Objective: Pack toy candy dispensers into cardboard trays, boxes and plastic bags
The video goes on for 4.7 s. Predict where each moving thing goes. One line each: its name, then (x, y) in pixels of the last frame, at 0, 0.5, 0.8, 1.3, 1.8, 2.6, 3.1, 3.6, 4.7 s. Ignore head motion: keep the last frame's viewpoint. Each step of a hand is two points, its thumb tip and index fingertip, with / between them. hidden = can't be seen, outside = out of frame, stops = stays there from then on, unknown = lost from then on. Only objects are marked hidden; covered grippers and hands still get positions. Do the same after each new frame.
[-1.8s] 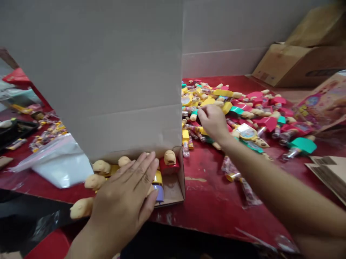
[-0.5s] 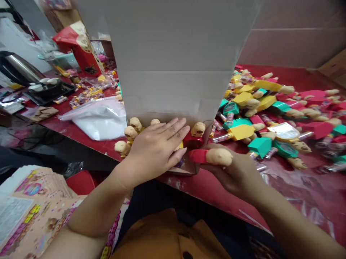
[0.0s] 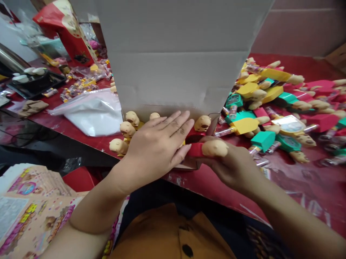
red bear-topped candy dispenser: (201, 150) (199, 135) (201, 136) (201, 136) (201, 136) (201, 136) (201, 136) (201, 136) hidden
red bear-topped candy dispenser: hidden hidden hidden (292, 102) (305, 222) (209, 159) (197, 154) (201, 159) hidden
printed cardboard display box with lid: (170, 94) (170, 94) (170, 94) (170, 94) (170, 94) (170, 94) (170, 94) hidden (179, 130)
left hand: (188, 141)/(193, 121) (187, 141)/(194, 119) (189, 141)/(195, 117) (189, 140)/(195, 119) (240, 246)/(261, 222) (128, 156)/(119, 149) (125, 147)/(127, 142) unknown
right hand: (200, 154)/(197, 151) (203, 137)/(203, 125) (275, 103)/(269, 100) (285, 102)/(292, 105) (306, 231)/(299, 206) (220, 146)/(221, 150) (199, 153)/(205, 139) (319, 207)/(247, 182) (194, 155)/(197, 161)

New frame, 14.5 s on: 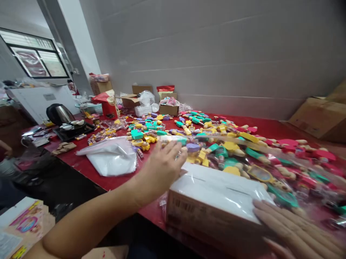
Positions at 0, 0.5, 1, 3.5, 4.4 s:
printed cardboard display box with lid: hidden hidden (193, 199) (220, 208) (223, 206)
clear plastic bag: (222, 191) (224, 188) (199, 180) (232, 210) (222, 198)
left hand: (191, 175)/(189, 158) (175, 162)/(173, 167) (160, 140)/(165, 140) (187, 218)/(188, 222) (164, 163)/(159, 167)

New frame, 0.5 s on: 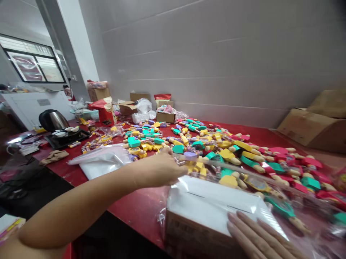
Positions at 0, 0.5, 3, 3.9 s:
printed cardboard display box with lid: hidden (195, 216) (221, 223) (224, 221)
clear plastic bag: (224, 201) (200, 194) (233, 225) (222, 212)
left hand: (174, 174)/(172, 179) (159, 151)/(164, 150) (188, 236)/(189, 240) (163, 175)/(157, 178)

